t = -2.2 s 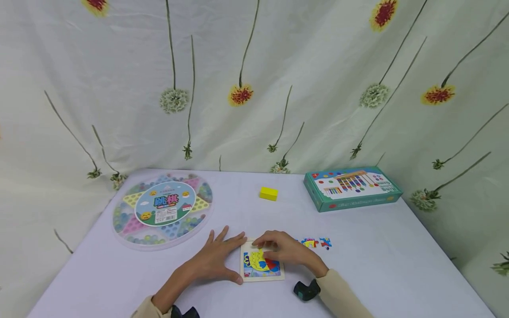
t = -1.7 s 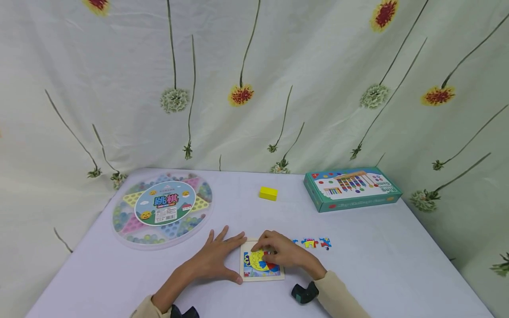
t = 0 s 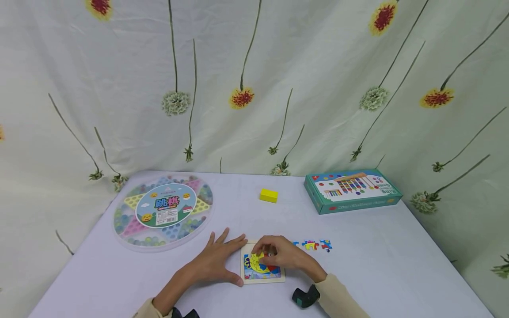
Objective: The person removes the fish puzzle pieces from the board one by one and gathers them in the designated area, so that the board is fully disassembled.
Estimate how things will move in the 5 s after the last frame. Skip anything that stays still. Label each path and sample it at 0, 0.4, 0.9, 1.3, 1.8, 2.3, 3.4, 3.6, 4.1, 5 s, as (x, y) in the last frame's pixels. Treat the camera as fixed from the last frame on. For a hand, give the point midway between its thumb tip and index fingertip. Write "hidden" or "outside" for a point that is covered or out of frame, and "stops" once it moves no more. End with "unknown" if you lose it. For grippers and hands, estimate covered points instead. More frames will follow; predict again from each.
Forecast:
yellow puzzle piece with fish eye: (251, 261) (250, 261) (250, 261) (251, 260) (252, 260) (252, 260) (281, 246) (275, 249) (252, 259) (252, 261)
blue corner puzzle piece: (250, 274) (250, 274) (250, 274) (250, 274) (250, 274) (250, 272) (276, 256) (270, 259) (251, 272) (251, 273)
right hand: (245, 256) (245, 257) (245, 257) (245, 256) (245, 255) (246, 255) (275, 244) (269, 247) (247, 254) (247, 256)

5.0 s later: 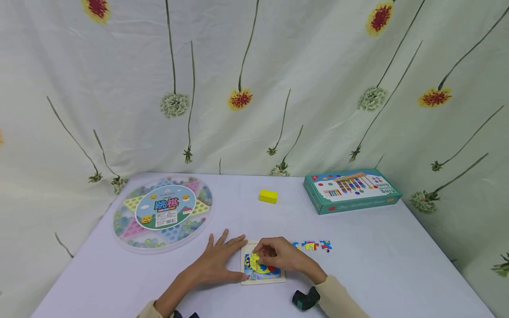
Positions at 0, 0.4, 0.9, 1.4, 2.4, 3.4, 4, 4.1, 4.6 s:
yellow puzzle piece with fish eye: (251, 261) (252, 260) (252, 255) (275, 247) (301, 260) stops
right hand: (247, 257) (247, 254) (247, 252) (269, 245) (296, 258) (294, 259) (293, 254) (290, 252) (258, 247)

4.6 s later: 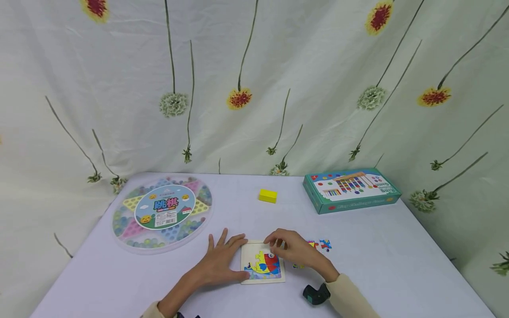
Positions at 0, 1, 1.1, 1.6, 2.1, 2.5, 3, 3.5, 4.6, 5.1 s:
yellow puzzle piece with blue fin: (262, 261) (261, 261) (261, 261) (261, 260) (262, 260) (262, 259) (261, 258) (275, 252) (315, 262) (316, 261)
right hand: (258, 247) (252, 255) (253, 254) (254, 254) (254, 253) (254, 253) (254, 252) (267, 248) (306, 256) (307, 255)

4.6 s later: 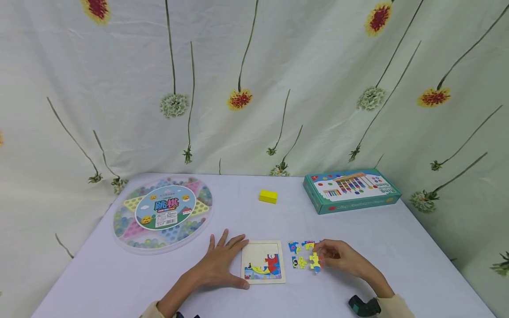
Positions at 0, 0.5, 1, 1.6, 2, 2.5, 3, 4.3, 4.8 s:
right hand: (306, 256) (308, 256) (306, 255) (306, 254) (307, 254) (306, 254) (300, 253) (261, 259) (261, 262)

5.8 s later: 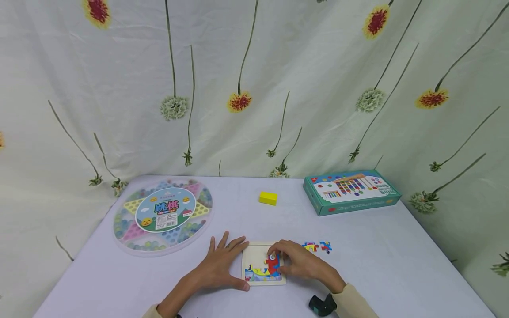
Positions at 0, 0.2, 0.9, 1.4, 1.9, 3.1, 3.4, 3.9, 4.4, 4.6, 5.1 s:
red and blue fish tail puzzle piece: (273, 261) (273, 262) (273, 259) (280, 250) (294, 251) (331, 258) (333, 261) stops
right hand: (262, 263) (261, 262) (263, 258) (271, 250) (286, 251) (324, 257) (326, 260) (324, 262) (324, 263) (323, 263) (322, 256)

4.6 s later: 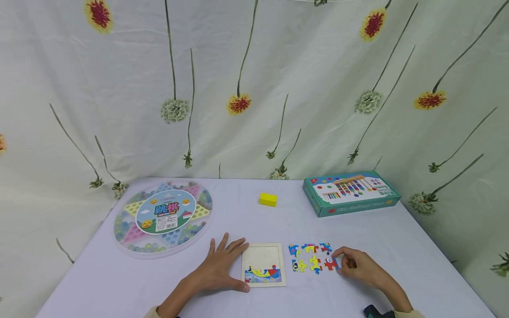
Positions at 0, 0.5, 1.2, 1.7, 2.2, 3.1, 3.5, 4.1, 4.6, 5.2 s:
blue corner puzzle piece: (250, 276) (250, 276) (250, 276) (250, 276) (250, 276) (251, 276) (251, 276) (250, 275) (250, 275) (263, 266)
right hand: (323, 264) (322, 257) (268, 251) (245, 267) (245, 270) (244, 270) (244, 269) (242, 270) (241, 268) (254, 259)

